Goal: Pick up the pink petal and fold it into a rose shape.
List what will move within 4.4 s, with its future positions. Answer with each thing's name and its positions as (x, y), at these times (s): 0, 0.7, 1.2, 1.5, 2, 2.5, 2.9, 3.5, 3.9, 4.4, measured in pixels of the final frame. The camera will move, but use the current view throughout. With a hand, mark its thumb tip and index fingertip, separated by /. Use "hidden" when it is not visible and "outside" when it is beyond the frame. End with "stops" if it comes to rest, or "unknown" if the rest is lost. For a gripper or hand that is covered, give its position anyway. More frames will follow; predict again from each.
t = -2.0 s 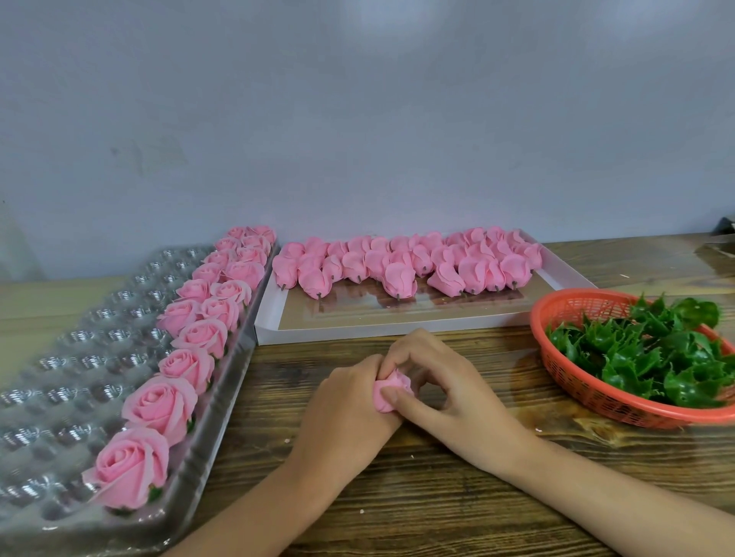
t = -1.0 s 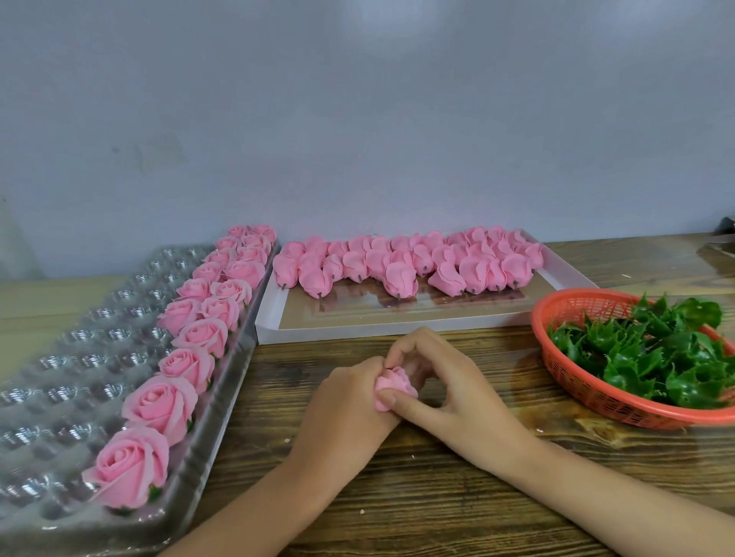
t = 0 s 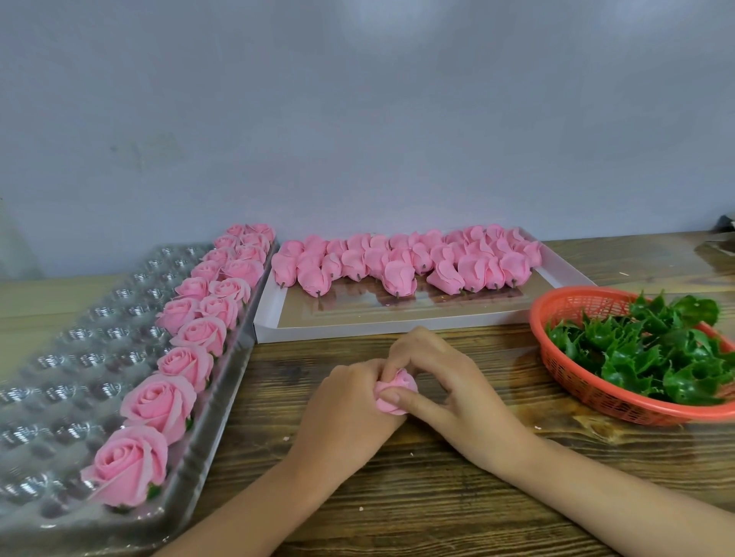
left hand: (417, 394)/(412, 400) (413, 388)/(407, 392) (411, 387)/(408, 391) (414, 388)/(408, 390) (413, 388)/(407, 382) (411, 387)/(404, 382) (410, 387)/(404, 382) (413, 388)/(401, 378) (411, 386)/(405, 374) (411, 387)/(404, 382)
right hand: (379, 389)/(384, 385) (375, 392)/(374, 373) (378, 392)/(375, 381) (377, 390)/(384, 384) (377, 389)/(383, 376) (376, 392)/(384, 374) (376, 392)/(381, 370) (378, 390)/(386, 373) (377, 392)/(383, 374) (377, 395)/(381, 382)

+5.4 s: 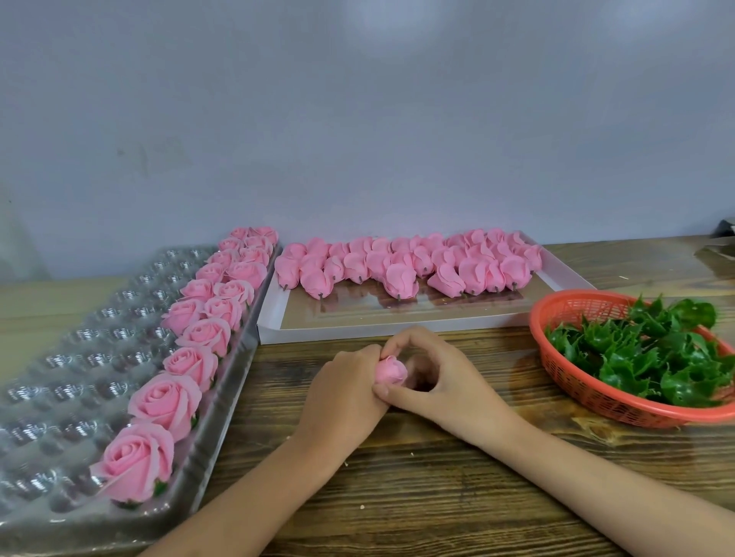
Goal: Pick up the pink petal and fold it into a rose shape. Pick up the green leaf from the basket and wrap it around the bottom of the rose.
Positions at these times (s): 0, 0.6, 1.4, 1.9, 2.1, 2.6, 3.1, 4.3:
pink artificial rose: (390, 371) (394, 372) (396, 366) (396, 366) (398, 370) (378, 355) (360, 341) (348, 334)
left hand: (402, 372)/(395, 368) (412, 372)/(412, 371) (408, 368)/(406, 359) (406, 369)/(410, 362) (412, 367)/(411, 356) (420, 384)/(420, 385) (386, 336)/(372, 361) (371, 315)/(376, 340)
right hand: (375, 390)/(384, 365) (390, 377)/(387, 368) (385, 379)/(392, 354) (385, 377)/(393, 352) (389, 376)/(395, 364) (401, 406)/(388, 400) (585, 333)/(570, 313) (496, 288)/(478, 288)

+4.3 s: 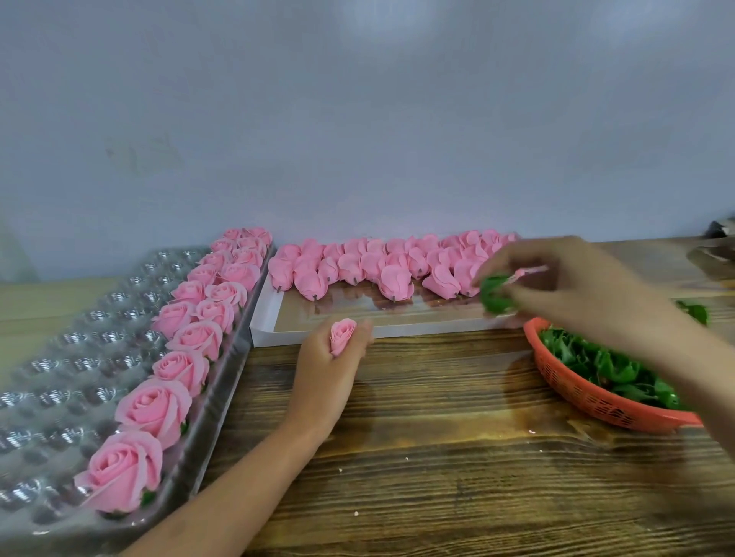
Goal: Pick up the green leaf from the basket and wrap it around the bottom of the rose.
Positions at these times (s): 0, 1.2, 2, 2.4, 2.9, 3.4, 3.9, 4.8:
pink artificial rose: (342, 336) (385, 357) (376, 352) (375, 351) (376, 351) (380, 351) (385, 355) (386, 359)
green plastic leaf base (calyx): (497, 295) (391, 401) (390, 390) (390, 387) (392, 384) (394, 380) (400, 373) hidden
left hand: (366, 318)/(371, 343) (414, 340)/(424, 361) (403, 331)/(412, 356) (403, 329)/(411, 353) (401, 329)/(411, 360) (403, 325)/(434, 349) (412, 329)/(436, 336) (416, 348)/(428, 338)
right hand: (491, 291)/(473, 291) (390, 384)/(371, 385) (394, 380)/(380, 376) (395, 378)/(382, 375) (395, 371)/(385, 373) (397, 369)/(384, 360) (389, 396)/(389, 357) (381, 394)/(378, 366)

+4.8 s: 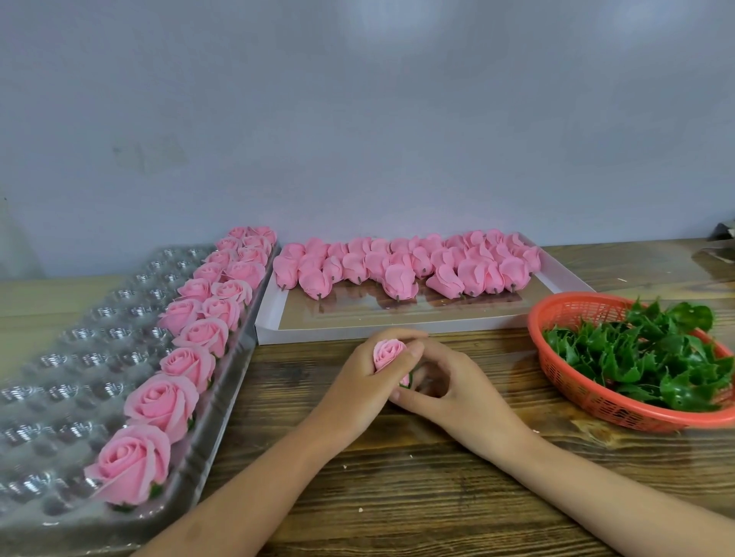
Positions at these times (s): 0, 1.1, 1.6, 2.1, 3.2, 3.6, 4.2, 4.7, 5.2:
pink artificial rose: (390, 357) (411, 346) (397, 363) (399, 372) (405, 373) (408, 373) (405, 379) (407, 389) (397, 368)
left hand: (420, 346)/(433, 337) (426, 372)/(424, 350) (422, 377)/(420, 364) (426, 382)/(423, 376) (440, 389)/(442, 398) (437, 386)/(435, 389) (443, 400)/(444, 385) (447, 414)/(450, 393) (436, 395)/(417, 402)
right hand: (386, 392)/(382, 364) (400, 364)/(402, 342) (390, 379)/(389, 361) (392, 378)/(383, 367) (394, 366)/(390, 373) (386, 383)/(383, 369) (404, 354)/(394, 367) (402, 365)/(401, 371) (407, 361)/(404, 359)

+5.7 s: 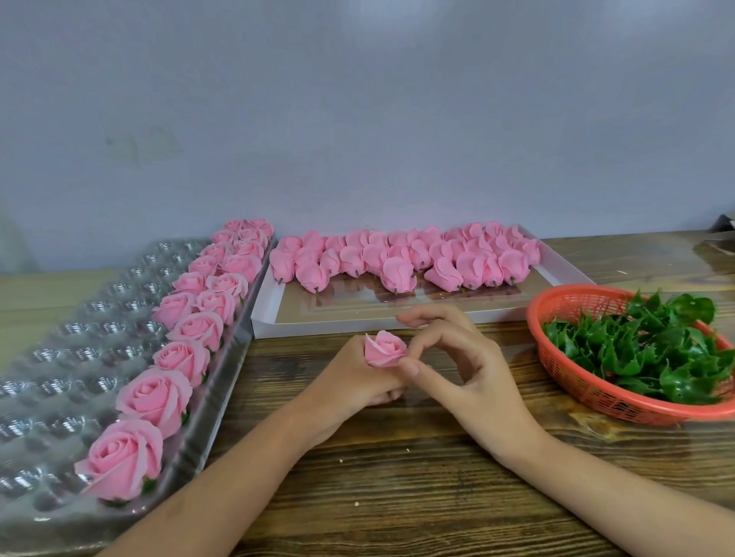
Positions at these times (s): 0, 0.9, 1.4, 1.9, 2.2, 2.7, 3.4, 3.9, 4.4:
pink artificial rose: (385, 349) (388, 357) (398, 372) (399, 377) (403, 377) (395, 373) (395, 374) (398, 384) (404, 378)
left hand: (427, 368)/(412, 382) (439, 377)/(418, 382) (442, 401)/(444, 388) (443, 407)/(431, 398) (442, 407)/(447, 374) (437, 405)/(424, 400) (438, 406)/(435, 400) (441, 410)/(434, 403) (441, 413)/(447, 365)
right hand: (402, 357)/(402, 361) (419, 339)/(409, 362) (380, 390)/(376, 366) (387, 374)/(382, 375) (379, 391)/(376, 381) (381, 391)/(374, 361) (377, 395)/(380, 369) (383, 385)/(370, 378) (378, 390)/(372, 376)

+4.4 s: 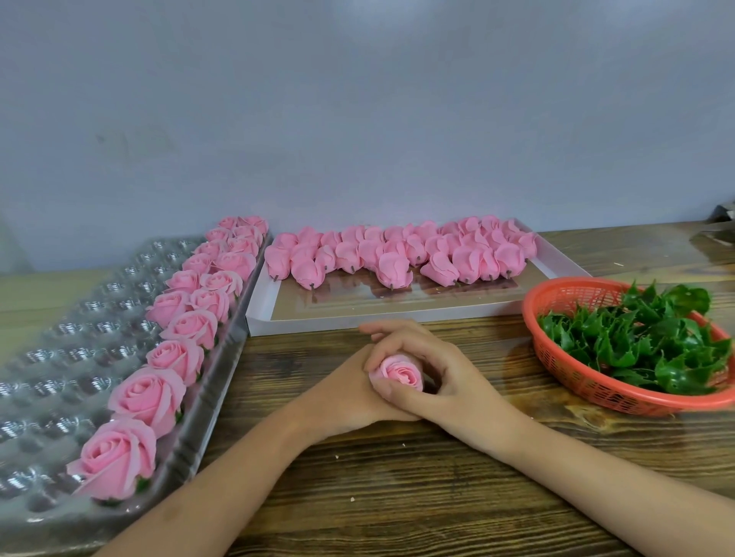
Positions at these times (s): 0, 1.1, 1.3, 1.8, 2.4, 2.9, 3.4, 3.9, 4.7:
pink artificial rose: (399, 373) (405, 397) (406, 399) (407, 397) (391, 364) (383, 361) (383, 362) (387, 370) (400, 377)
left hand: (437, 407)/(441, 360) (448, 418)/(448, 400) (451, 420)/(458, 364) (440, 420)/(433, 398) (435, 389)/(438, 360) (417, 363)/(423, 368) (407, 374)/(381, 328) (431, 381)/(442, 367) (435, 388)/(439, 388)
right hand: (372, 386)/(367, 371) (386, 388)/(382, 394) (378, 381)/(385, 390) (377, 378)/(381, 368) (374, 386)/(365, 363) (386, 367)/(381, 344) (382, 367)/(382, 346) (380, 378)/(368, 355) (368, 390)/(368, 385)

